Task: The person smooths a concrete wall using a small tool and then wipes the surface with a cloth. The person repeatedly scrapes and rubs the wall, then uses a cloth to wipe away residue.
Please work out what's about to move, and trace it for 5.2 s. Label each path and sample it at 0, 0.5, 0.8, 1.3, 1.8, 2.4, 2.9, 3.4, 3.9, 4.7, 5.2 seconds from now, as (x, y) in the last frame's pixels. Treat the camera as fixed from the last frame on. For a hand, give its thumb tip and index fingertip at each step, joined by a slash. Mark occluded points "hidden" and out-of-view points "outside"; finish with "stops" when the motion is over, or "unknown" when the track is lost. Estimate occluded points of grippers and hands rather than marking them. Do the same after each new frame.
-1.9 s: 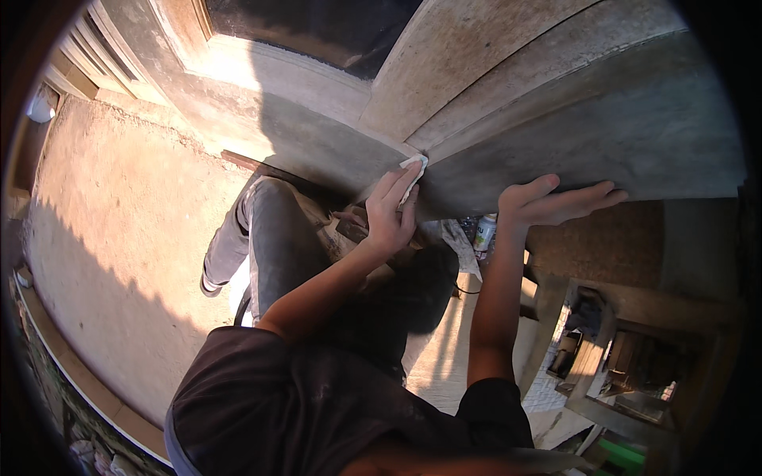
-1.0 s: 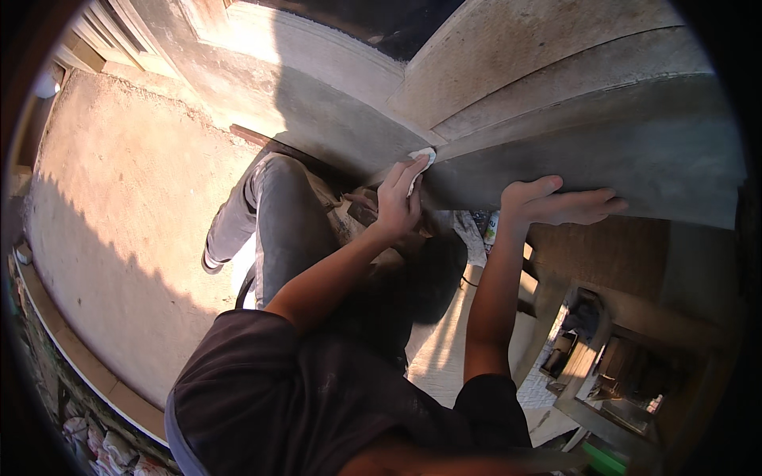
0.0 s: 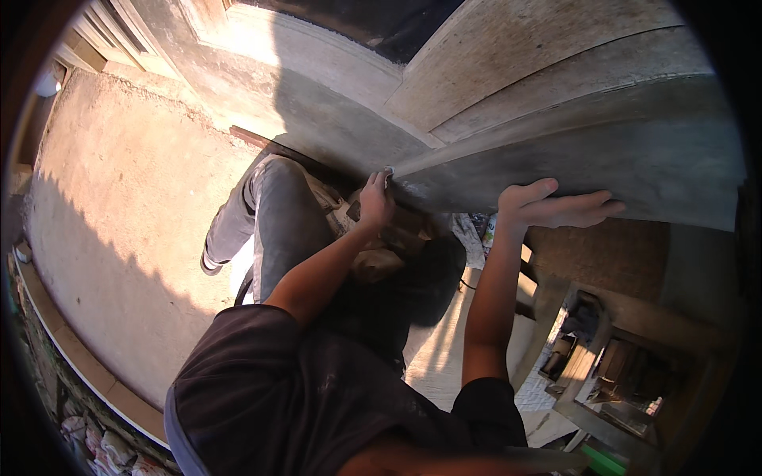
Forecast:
white and blue sandpaper sheet: (387, 177) (406, 168) (392, 172) (417, 164) (410, 166) (415, 163) (438, 159) (416, 163) (406, 166) (411, 164) (424, 157)
left hand: (385, 183)/(392, 165) (399, 183)/(407, 165) (390, 179)/(399, 163) (407, 182)/(415, 168) (406, 180)/(412, 166) (409, 174)/(418, 163) (425, 177)/(432, 167) (414, 176)/(421, 163) (411, 169)/(418, 153) (416, 171)/(424, 155) (419, 163)/(430, 151)

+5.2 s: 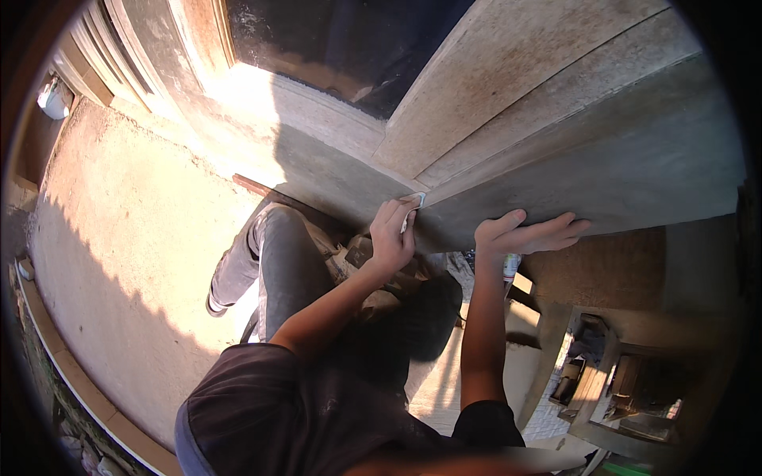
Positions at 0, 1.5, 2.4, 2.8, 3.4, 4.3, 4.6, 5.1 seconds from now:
white and blue sandpaper sheet: (413, 202) (496, 131) (523, 97) (585, 64) (637, 110) (693, 100) (543, 216) (588, 178)
left hand: (409, 209)/(418, 196) (499, 153)/(505, 126) (521, 124)/(524, 105) (582, 117)/(600, 44) (612, 131)/(673, 130) unknown
right hand: (521, 210)/(575, 210) (536, 187)/(580, 171) (601, 153)/(652, 148) stops

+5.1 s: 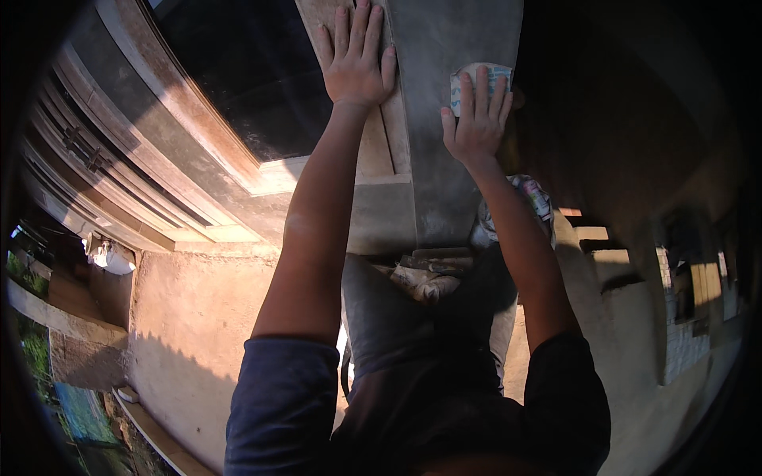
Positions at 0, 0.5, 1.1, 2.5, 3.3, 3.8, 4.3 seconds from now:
white and blue sandpaper sheet: (481, 89) (485, 37) (487, 38) (473, 146) (488, 82) (470, 121) (468, 141)
left hand: (392, 46)/(378, 6) (392, 48)/(376, 7) (417, 73)/(385, 16) (417, 79)/(388, 28) stops
right hand: (444, 111)/(461, 78) (442, 68)/(466, 34) (446, 71)/(467, 36) (443, 156)/(462, 124) (445, 106)/(473, 73) (436, 143)/(458, 109) (437, 158)/(456, 126)

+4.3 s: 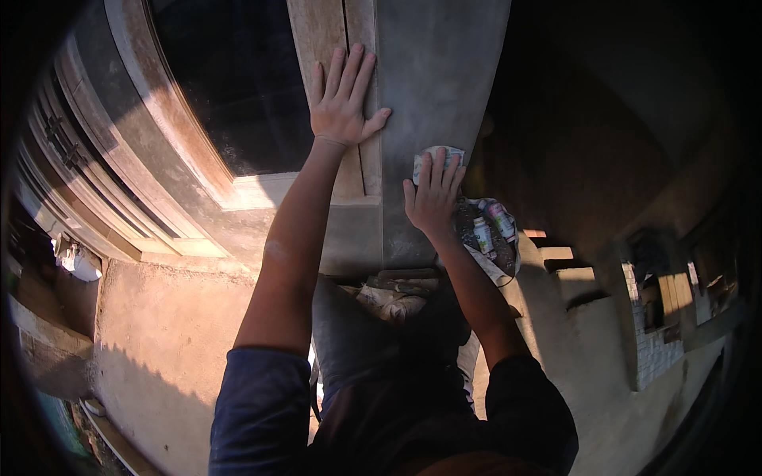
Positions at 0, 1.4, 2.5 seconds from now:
white and blue sandpaper sheet: (438, 165) (453, 140) (432, 116)
right hand: (407, 181)/(427, 150) (422, 160)/(443, 127) (401, 142)/(420, 108)

